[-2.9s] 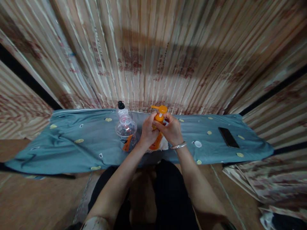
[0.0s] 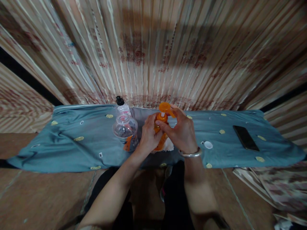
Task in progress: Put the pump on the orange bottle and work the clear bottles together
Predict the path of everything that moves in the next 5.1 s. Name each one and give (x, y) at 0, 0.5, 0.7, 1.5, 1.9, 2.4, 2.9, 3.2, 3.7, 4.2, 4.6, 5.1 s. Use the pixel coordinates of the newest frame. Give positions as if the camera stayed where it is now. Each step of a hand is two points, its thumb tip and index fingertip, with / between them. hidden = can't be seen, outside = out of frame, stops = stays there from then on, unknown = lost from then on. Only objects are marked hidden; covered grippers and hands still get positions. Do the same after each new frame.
left hand: (163, 125)/(162, 116) (162, 125)/(162, 115) (163, 125)/(163, 116) (163, 125)/(162, 115) (163, 125)/(161, 115) (163, 126)/(161, 115) (162, 126)/(161, 115) (162, 125)/(162, 115) (161, 126)/(161, 116) (162, 126)/(160, 116) (161, 125)/(160, 116) (162, 129)/(156, 115)

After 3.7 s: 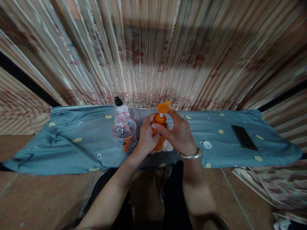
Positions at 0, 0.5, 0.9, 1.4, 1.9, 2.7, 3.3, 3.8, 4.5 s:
orange soap bottle: (159, 140) (159, 140) (158, 140) (157, 138) (158, 132) (155, 130) (159, 132) (160, 131) (161, 129)
orange pump head: (162, 111) (162, 111) (162, 110) (163, 109) (163, 107) (159, 105) (165, 108) (164, 110) (164, 106)
white tissue: (168, 147) (168, 147) (168, 147) (168, 147) (168, 147) (169, 137) (175, 128) (169, 144) (167, 140)
left hand: (160, 127)/(160, 116) (161, 126)/(159, 116) (160, 126)/(159, 116) (160, 130)/(155, 115) (166, 141)/(151, 119) (162, 138)/(148, 119) (167, 141)/(153, 122) (166, 142)/(152, 121) (160, 137)/(153, 123)
right hand: (154, 123)/(159, 113) (156, 120)/(161, 116) (154, 120)/(160, 116) (153, 122)/(159, 114) (171, 122)/(164, 116) (167, 133)/(172, 137) (170, 128)/(167, 118) (172, 129)/(161, 127) (174, 132)/(165, 128)

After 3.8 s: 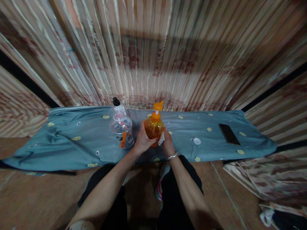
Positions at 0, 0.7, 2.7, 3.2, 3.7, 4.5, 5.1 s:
orange soap bottle: (154, 128) (155, 127) (162, 126) (160, 128) (151, 126) (151, 127) (149, 125)
orange pump head: (158, 109) (161, 105) (166, 109) (165, 112) (148, 112) (150, 105) (154, 99)
white tissue: (162, 138) (160, 135) (172, 121) (166, 136) (161, 119) (162, 139) (156, 148)
left hand: (159, 138)/(147, 120) (154, 134)/(148, 121) unknown
right hand: (165, 126)/(155, 125) (166, 129)/(159, 126) (173, 122)/(169, 116) (171, 128)/(162, 127) (163, 124)/(159, 119) (161, 127)/(154, 131) (157, 139)/(156, 142)

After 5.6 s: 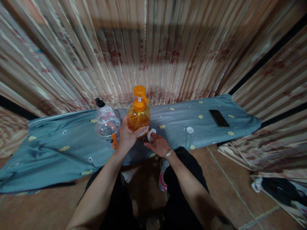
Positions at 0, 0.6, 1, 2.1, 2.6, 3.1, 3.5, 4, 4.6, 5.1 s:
orange soap bottle: (139, 120) (152, 120) (166, 117) (173, 105) stops
orange pump head: (140, 94) (156, 94) (176, 97) (184, 83) stops
white tissue: (151, 135) (145, 136) (145, 136) (145, 136) (145, 136) (145, 137) (142, 138) (142, 138) (136, 141) (137, 138)
large clear bottle with orange strap: (108, 132) (108, 132) (108, 132) (108, 132) (108, 132) (108, 132) (108, 132) (108, 132) (114, 131) (115, 132)
left hand: (146, 127)/(133, 117) (158, 127)/(147, 117) (169, 125)/(160, 114) (166, 136)/(162, 125) (157, 140)/(156, 129) (142, 152)/(143, 149) (127, 156)/(128, 153) (112, 150)/(97, 140) (127, 144)/(111, 131) (126, 144)/(115, 133)
right hand: (144, 144)/(149, 137) (148, 133)/(165, 115) (160, 126)/(173, 114) (167, 113)/(180, 103) (169, 123)/(176, 117) (147, 144)/(145, 138) (144, 143)/(144, 137) (142, 145)/(145, 138) (141, 133)/(142, 128) (109, 119)/(112, 105)

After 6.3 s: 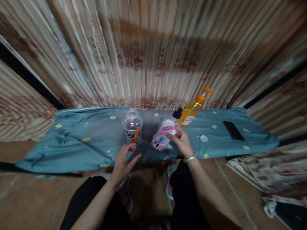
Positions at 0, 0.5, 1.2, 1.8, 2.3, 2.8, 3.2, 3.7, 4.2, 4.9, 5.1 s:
small clear bottle with pink label: (164, 135) (160, 148) (165, 156) (164, 154) (163, 155) (162, 155) (162, 154) (162, 155) (162, 155) (165, 157) (165, 157)
black bottle cap: (177, 114) (172, 130) (178, 132) (175, 132) (175, 132) (174, 133) (174, 132) (175, 133) (176, 133) (192, 132) (194, 137)
left hand: (140, 154)/(135, 143) (161, 161)/(155, 148) (165, 172)/(161, 160) (164, 169)/(159, 158) (164, 168)/(159, 158) (163, 168)/(158, 158) (163, 168)/(158, 158) (162, 169)/(158, 159) (162, 169)/(158, 159) (164, 173)/(160, 162) (164, 173)/(160, 161)
right hand: (166, 134)/(171, 131) (167, 138)/(164, 128) (170, 138)/(168, 135) (174, 134)/(170, 134) (175, 133)/(170, 133) (173, 133)/(169, 132) (173, 133)/(169, 133) (174, 135)/(169, 134) (173, 135)/(170, 134) (184, 132)/(186, 133) (190, 138)/(191, 135)

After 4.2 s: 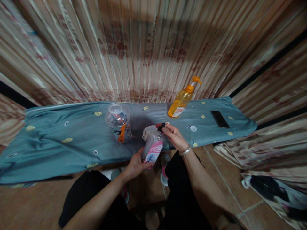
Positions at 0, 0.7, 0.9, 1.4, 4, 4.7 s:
large clear bottle with orange strap: (119, 124) (119, 124) (119, 124) (119, 124) (121, 125) (122, 119)
small clear bottle with pink label: (153, 149) (155, 151) (155, 150) (153, 147) hidden (156, 122)
black bottle cap: (161, 128) (180, 124) (183, 128) (186, 131) stops
left hand: (153, 163)/(149, 154) (154, 167)/(151, 156) (154, 166)/(151, 155) (154, 165)/(149, 153) (121, 149)/(120, 135) (124, 151)/(124, 132)
right hand: (161, 129)/(158, 128) (173, 124)/(175, 126) (180, 130)/(180, 127) (180, 128)/(182, 125) unknown

